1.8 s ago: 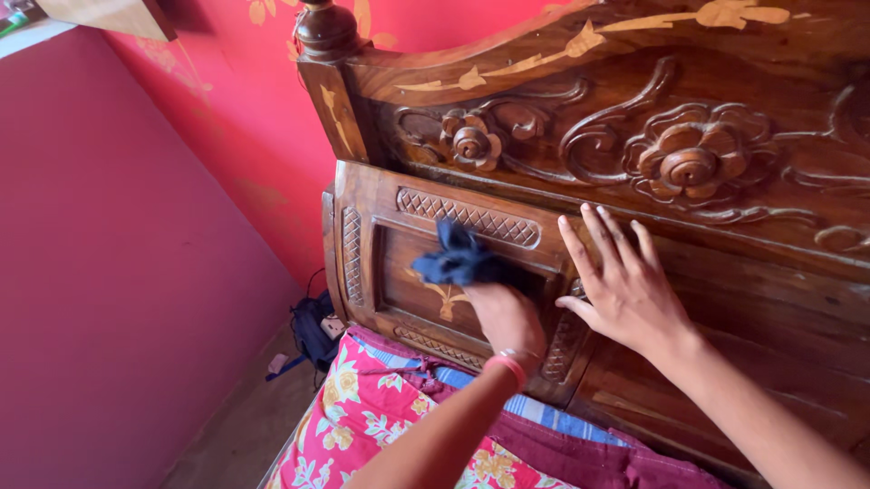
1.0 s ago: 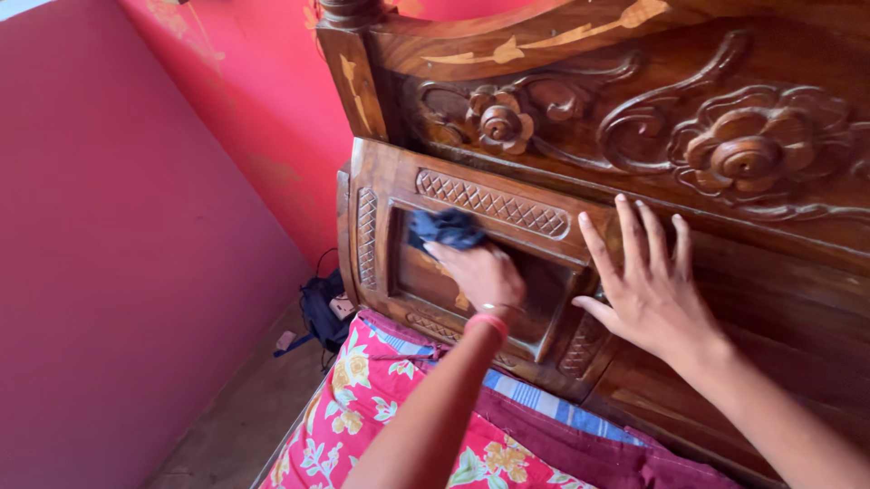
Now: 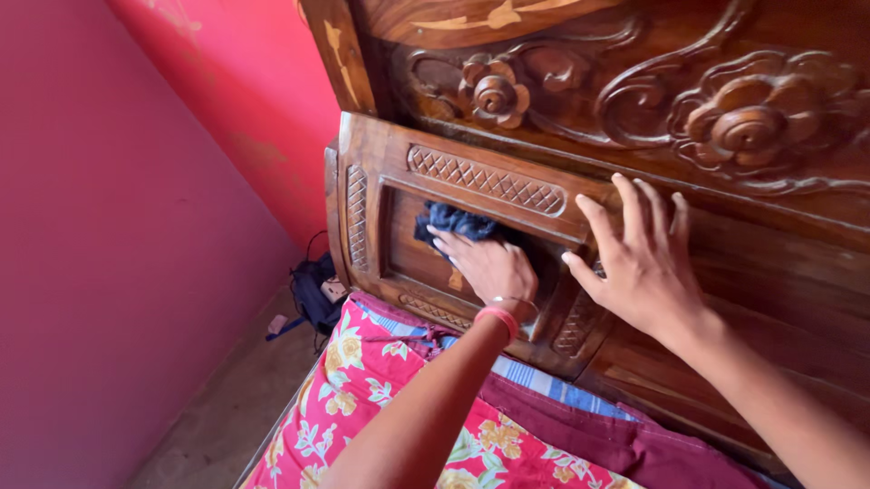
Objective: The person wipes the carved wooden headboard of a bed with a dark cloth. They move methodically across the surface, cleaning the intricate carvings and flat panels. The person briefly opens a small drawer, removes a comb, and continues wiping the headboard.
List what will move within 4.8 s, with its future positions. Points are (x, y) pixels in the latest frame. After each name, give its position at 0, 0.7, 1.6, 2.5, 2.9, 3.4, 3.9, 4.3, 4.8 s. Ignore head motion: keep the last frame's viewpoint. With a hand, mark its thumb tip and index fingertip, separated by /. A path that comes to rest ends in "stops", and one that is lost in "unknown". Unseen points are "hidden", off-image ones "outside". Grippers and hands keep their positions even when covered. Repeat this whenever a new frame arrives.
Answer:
dark blue cloth: (455, 224) (421, 222) (514, 325) (427, 282) (526, 334) (672, 353) (634, 338) (617, 361) (700, 284)
left hand: (509, 245)/(479, 245) (443, 240)/(427, 215) (540, 358)/(528, 338) (412, 301)/(413, 293) (532, 372)/(528, 360) (663, 308)/(661, 273) (637, 267)/(674, 218) (629, 258)/(671, 195) (630, 254)/(667, 191)
right hand: (567, 264)/(583, 197) (568, 266)/(579, 200) (583, 274)/(586, 201) (584, 274)/(589, 204) (589, 278)/(592, 205) (618, 293)/(636, 216) (645, 358)/(611, 317) (634, 374)/(587, 355) (655, 325)/(633, 286)

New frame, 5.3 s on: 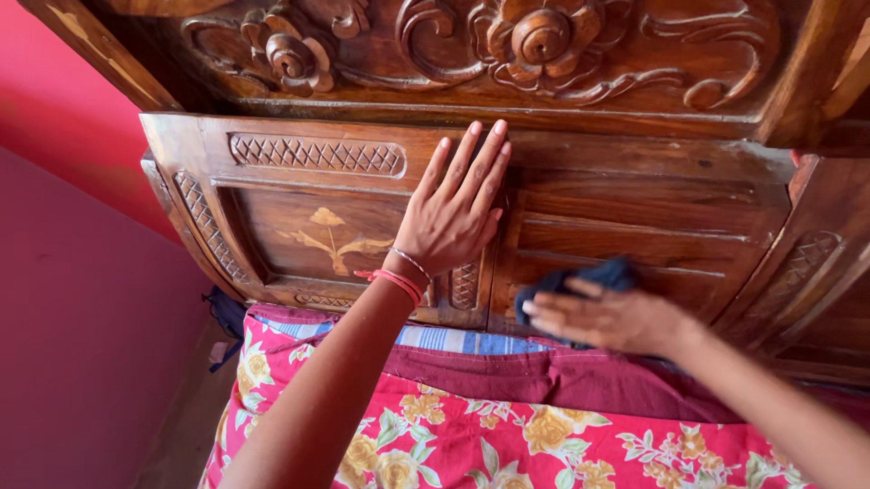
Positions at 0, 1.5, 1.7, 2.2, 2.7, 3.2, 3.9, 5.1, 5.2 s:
dark blue cloth: (578, 289) (682, 176) (698, 174) (812, 169) (842, 193) outside outside (851, 313) (845, 316)
wooden compartment door: (816, 278) (816, 278) (816, 278) (816, 278) outside outside outside outside outside
left hand: (496, 211)/(505, 142) (589, 217)/(621, 146) (625, 232)/(653, 158) (746, 216)/(751, 110) (831, 289)/(809, 159) outside/(846, 294) outside (763, 486)/(846, 437) (765, 471)/(845, 416)
right hand: (594, 316)/(534, 320) (681, 177)/(682, 143) (691, 186)/(694, 148) (769, 182)/(770, 134) (829, 172)/outside outside outside (842, 279)/outside (842, 282)/(868, 256)

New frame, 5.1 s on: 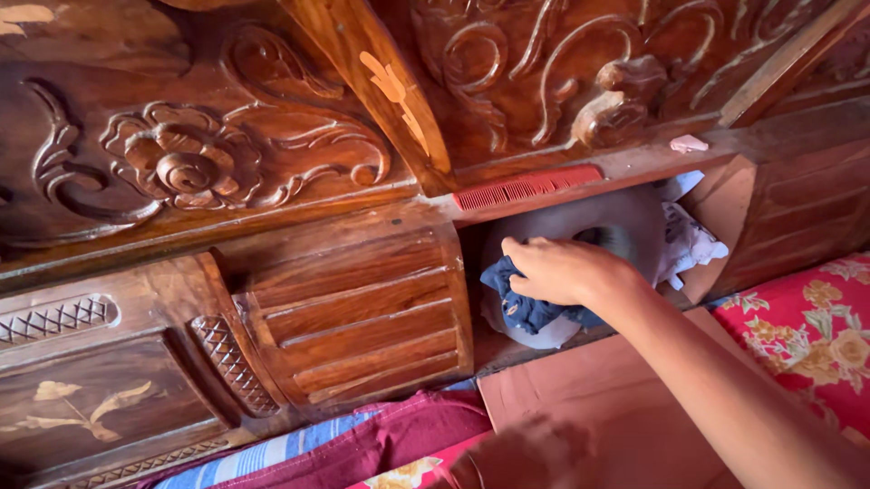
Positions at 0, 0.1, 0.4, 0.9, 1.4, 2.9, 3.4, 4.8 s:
dark blue cloth: (527, 300) (527, 303) (509, 283) (470, 241) (453, 247) (486, 280) (490, 294) (492, 293)
red comb: (527, 186) (527, 186) (527, 186) (527, 186) (527, 186) (510, 196) (611, 178) hidden
left hand: (543, 456)/(561, 388) (539, 443)/(554, 373) (514, 336)/(512, 303) (463, 263)/(438, 190) (410, 262)/(405, 212) (467, 270)/(485, 240) (468, 281)/(483, 248) (464, 287)/(486, 251)
right hand: (512, 280)/(520, 256) (514, 282)/(520, 258) (506, 267)/(513, 246) (476, 230)/(484, 201) (472, 185)/(478, 179) (532, 225)/(526, 204) (634, 190)/(645, 178) (673, 245)/(674, 232)

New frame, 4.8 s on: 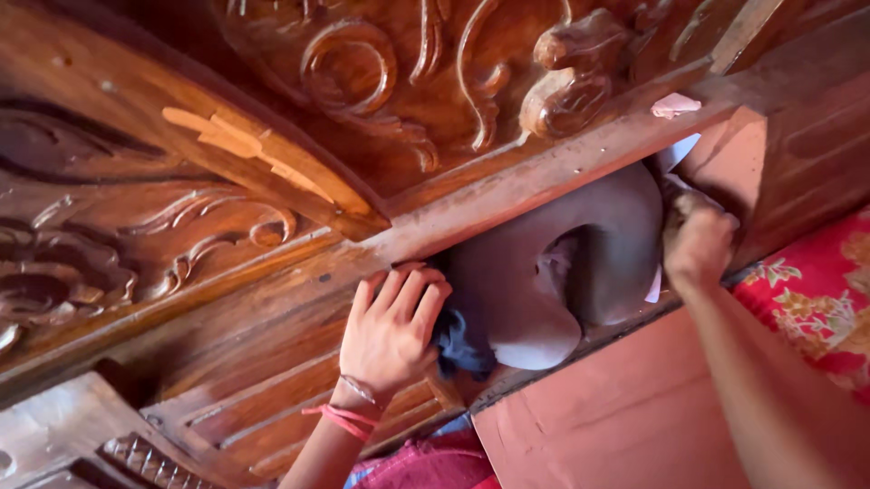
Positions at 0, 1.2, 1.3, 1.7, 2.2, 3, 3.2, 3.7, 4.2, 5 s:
dark blue cloth: (459, 337) (463, 349) (466, 350) (459, 346) (461, 347) (459, 341) (455, 341) (457, 340) (449, 348) (352, 280)
small pink piece: (676, 105) (676, 105) (683, 100) (698, 113) (717, 128) (523, 327) (493, 383) hidden hidden hidden
left hand: (427, 332)/(444, 289) (433, 324)/(444, 293) (440, 321)/(451, 294) (435, 323)/(446, 295) (438, 325)/(448, 294) (437, 316)/(445, 291) (436, 311)/(442, 287) (436, 314)/(441, 288) (430, 306)/(425, 289) (277, 335)/(259, 315)
right hand: (680, 218)/(680, 202) (696, 176)/(678, 116) (686, 167)/(668, 110) (744, 152)/(727, 110) (729, 138)/(724, 112) (531, 316)/(518, 299) (488, 376)/(488, 366) (495, 346)/(521, 330) (447, 330)/(446, 267) (335, 314)/(302, 282)

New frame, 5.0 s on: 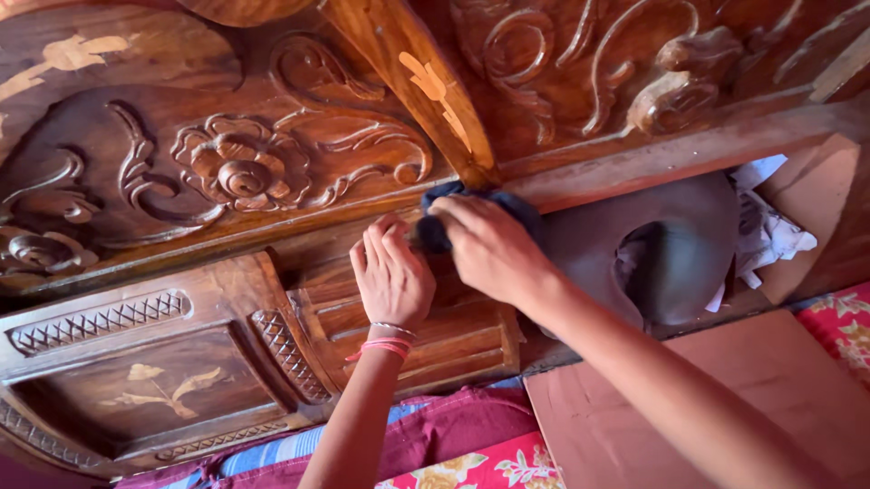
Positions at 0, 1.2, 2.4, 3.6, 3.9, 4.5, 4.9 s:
dark blue cloth: (476, 215) (494, 216) (493, 231) (567, 228) (603, 220) (561, 220) (521, 221)
left hand: (408, 248)/(403, 227) (414, 250)/(408, 227) (418, 249)/(412, 221) (455, 236)/(451, 217) (482, 247)/(483, 205) (474, 251)/(474, 202) (471, 249)/(461, 196)
right hand: (458, 238)/(438, 209) (479, 240)/(459, 212) (493, 234)/(471, 209) (570, 212)/(551, 185) (607, 199)/(592, 169) (571, 215)/(547, 185) (550, 220)/(535, 193)

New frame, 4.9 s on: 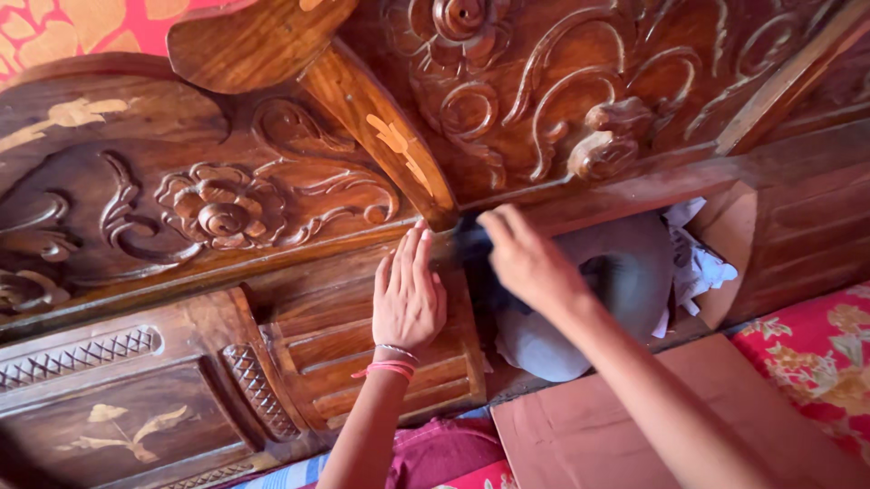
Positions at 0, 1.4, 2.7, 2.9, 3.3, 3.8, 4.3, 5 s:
dark blue cloth: (478, 251) (472, 235) (557, 243) (606, 231) (601, 205) (617, 215) (651, 208) (684, 213)
right hand: (504, 250)/(489, 226) (487, 262)/(473, 233) (572, 233)/(557, 211) (625, 217)/(618, 197) (609, 226)/(583, 193) (610, 224)/(590, 195) (646, 205)/(635, 177) (696, 200)/(706, 182)

